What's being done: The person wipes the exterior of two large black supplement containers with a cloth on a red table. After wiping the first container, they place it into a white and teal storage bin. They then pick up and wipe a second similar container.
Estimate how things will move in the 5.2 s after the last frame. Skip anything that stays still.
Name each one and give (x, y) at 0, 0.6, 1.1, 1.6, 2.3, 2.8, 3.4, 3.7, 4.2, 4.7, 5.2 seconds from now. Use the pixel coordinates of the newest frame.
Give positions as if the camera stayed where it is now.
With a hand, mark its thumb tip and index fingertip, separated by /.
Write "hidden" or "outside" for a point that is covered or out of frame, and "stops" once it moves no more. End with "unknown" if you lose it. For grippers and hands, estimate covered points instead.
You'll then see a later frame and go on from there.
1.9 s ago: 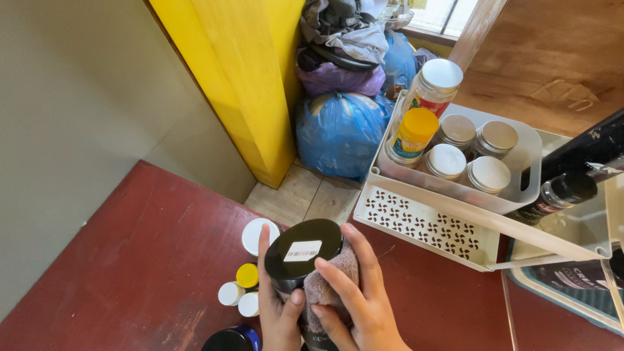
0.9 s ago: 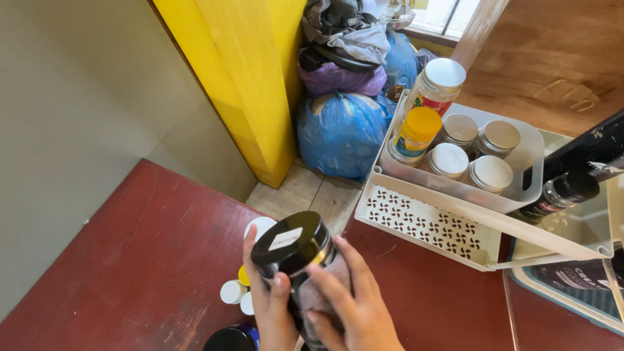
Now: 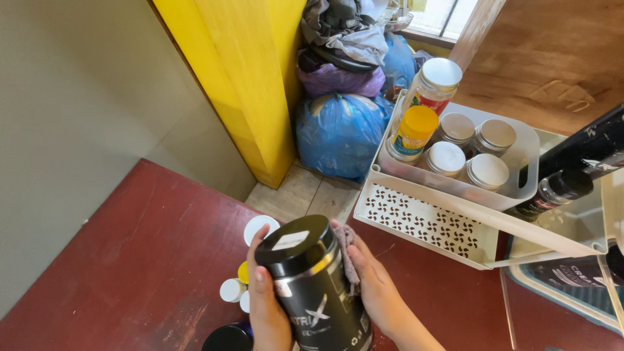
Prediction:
grey-mauve cloth: (346, 253) (349, 258) (344, 254) (347, 252) (326, 280) (326, 279) (329, 284) (326, 283) (335, 277) (335, 276) (347, 265)
left hand: (254, 266)/(266, 227) (266, 274)/(273, 230) (273, 273)/(277, 231) (276, 270)/(277, 231) (275, 285)/(272, 233) (273, 287)/(268, 234) (277, 286)/(268, 234) (277, 282)/(268, 236) (268, 288)/(267, 235) (271, 285)/(273, 237) (272, 283)/(278, 237)
right hand: (351, 248)/(335, 224) (337, 261)/(345, 211) (334, 263)/(343, 217) (331, 267)/(339, 220) (305, 309)/(310, 279) (306, 308)/(315, 272) (316, 299)/(330, 255) (313, 302)/(326, 258) (318, 292)/(334, 239) (324, 287)/(341, 233) (328, 280)/(344, 225)

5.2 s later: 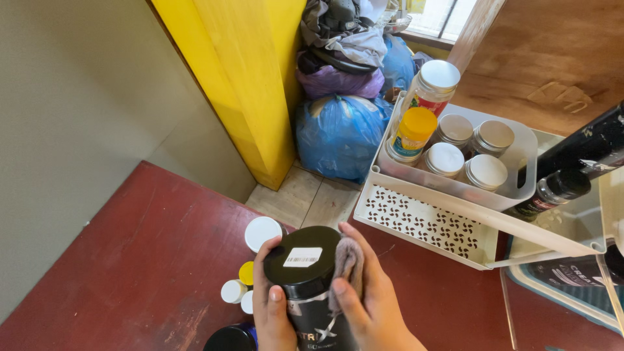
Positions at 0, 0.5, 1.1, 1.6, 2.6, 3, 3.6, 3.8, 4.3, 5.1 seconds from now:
large black supplement container with barcode sticker on lid: (312, 291) (312, 294) (309, 287) (310, 288) (299, 306) (282, 305) (273, 301) (266, 292) (258, 286) (257, 296)
grey-mauve cloth: (347, 268) (353, 259) (339, 271) (342, 266) (332, 268) (288, 301) (305, 293) (291, 305) (286, 318) (308, 314)
left hand: (272, 286)/(277, 240) (267, 292)/(273, 241) (272, 283)/(276, 238) (273, 282)/(274, 237) (247, 286)/(261, 247) (239, 286)/(246, 252) (217, 266)/(234, 239) (210, 265)/(225, 239) (197, 266)/(213, 241) (188, 274)/(208, 246)
right hand: (328, 283)/(343, 228) (353, 263)/(345, 227) (319, 289)/(337, 233) (326, 278)/(344, 225) (340, 261)/(328, 229) (284, 300)/(292, 256) (299, 294)/(302, 251) (281, 323)/(288, 277) (276, 337)/(281, 297) (305, 308)/(309, 270)

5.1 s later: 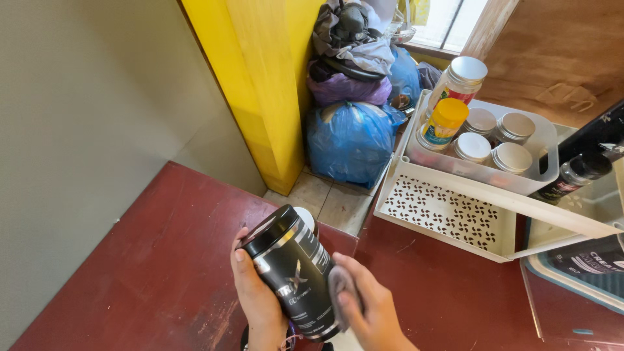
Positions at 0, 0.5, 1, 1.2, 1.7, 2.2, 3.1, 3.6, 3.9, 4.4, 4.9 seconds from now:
large black supplement container with barcode sticker on lid: (295, 273) (305, 274) (329, 275) (344, 280) (384, 287) (405, 288) (391, 276) (390, 278) (390, 279) (382, 277) (364, 273)
grey-mauve cloth: (341, 292) (341, 290) (354, 285) (375, 266) (408, 256) (430, 245) (415, 260) (411, 270) (422, 262) (421, 272) (416, 280)
left hand: (234, 250)/(248, 227) (250, 255)/(260, 232) (284, 252)/(289, 229) (295, 254)/(305, 230) (346, 257)/(348, 232) (371, 260)/(367, 236) (361, 254)/(351, 229) (364, 254)/(354, 229) (348, 250)/(353, 225) (330, 247)/(342, 225) (308, 248)/(318, 226)
right hand: (339, 286)/(341, 253) (338, 285)/(341, 245) (349, 292)/(355, 250) (372, 268)/(375, 236) (407, 257)/(411, 219) (427, 246)/(425, 220) (397, 277)/(412, 232) (393, 289)/(409, 246) (409, 272)/(413, 231) (414, 282)/(417, 236) (409, 290)/(405, 249)

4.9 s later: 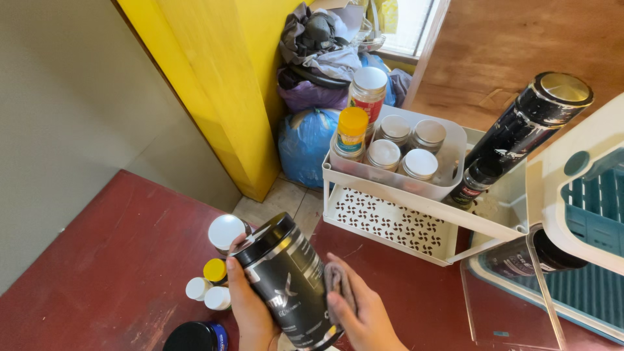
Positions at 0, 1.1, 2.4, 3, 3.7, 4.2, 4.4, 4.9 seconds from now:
large black supplement container with barcode sticker on lid: (288, 282) (298, 272) (316, 289) (308, 290) (299, 284) (288, 277) (293, 285) (284, 277)
grey-mauve cloth: (337, 288) (312, 295) (341, 239) (330, 250) (303, 274) (300, 289) (323, 263) (322, 302)
left hand: (228, 258)/(245, 235) (255, 258)/(258, 235) (290, 272)/(286, 234) (264, 262)/(272, 229) (274, 270)/(259, 240) (248, 264)/(249, 237) (239, 264)/(254, 237) (233, 259)/(237, 235)
right hand: (327, 297)/(332, 257) (304, 322)/(310, 271) (341, 234)/(336, 211) (326, 259)/(329, 222) (292, 298)/(295, 258) (288, 312)/(291, 270) (315, 268)/(316, 235) (313, 305)/(321, 262)

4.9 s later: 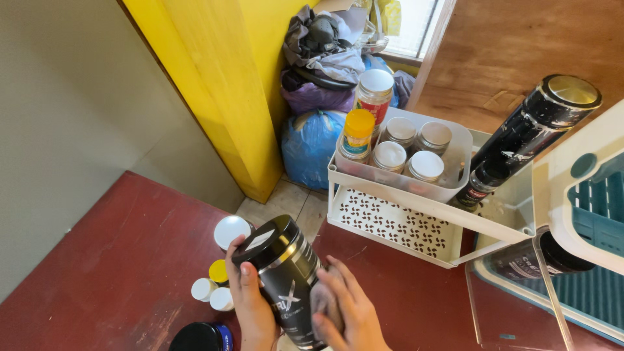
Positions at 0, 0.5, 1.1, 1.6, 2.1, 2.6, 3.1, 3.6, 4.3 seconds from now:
large black supplement container with barcode sticker on lid: (288, 280) (307, 291) (303, 289) (293, 300) (284, 295) (272, 288) (250, 274) (234, 272) (257, 287)
grey-mauve cloth: (326, 304) (326, 278) (318, 272) (321, 250) (314, 253) (306, 275) (281, 306) (274, 308) (264, 285)
left hand: (237, 262)/(240, 237) (266, 264)/(262, 238) (287, 274)/(279, 239) (248, 276)/(281, 242) (234, 271)/(264, 240) (230, 263)/(245, 233) (199, 259)/(216, 230) (179, 257)/(201, 230) (212, 270)/(236, 243)
right hand: (317, 308)/(324, 265) (307, 290)/(322, 243) (308, 281)/(321, 238) (322, 250)/(318, 221) (311, 254)/(312, 225) (294, 278)/(302, 240) (266, 321)/(276, 278) (259, 327)/(271, 279) (252, 301)/(262, 255)

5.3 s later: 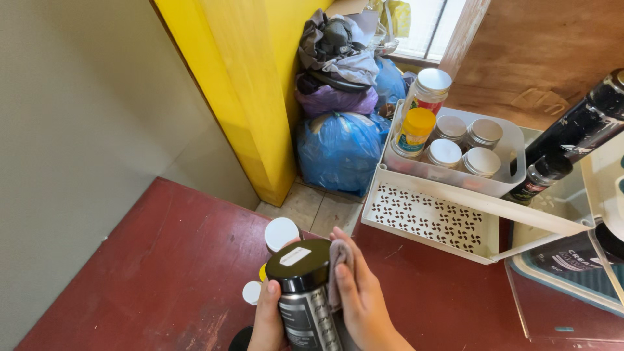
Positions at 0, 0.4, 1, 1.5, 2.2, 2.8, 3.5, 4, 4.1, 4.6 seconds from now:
large black supplement container with barcode sticker on lid: (309, 296) (304, 291) (297, 286) (299, 282) (325, 287) (321, 288) (304, 269) (293, 272) (285, 268) (281, 269)
grey-mauve cloth: (338, 268) (335, 276) (339, 280) (347, 289) (356, 259) (350, 252) (319, 280) (319, 287) (312, 298) (318, 306)
left hand: (271, 280)/(295, 246) (256, 274)/(286, 248) (235, 274)/(277, 238) (241, 269)/(270, 243) (285, 265)/(302, 257) (286, 270)/(305, 248) (272, 259)/(280, 234) (240, 256)/(284, 242) (231, 264)/(278, 242) (221, 266)/(269, 242)
right hand: (332, 271)/(335, 232) (330, 277)/(329, 241) (343, 272)/(333, 250) (344, 287)/(333, 256) (354, 257)/(353, 224) (345, 255)/(341, 223) (303, 303)/(304, 272) (304, 305)/(311, 264) (296, 320)/(296, 288) (302, 327)/(299, 298)

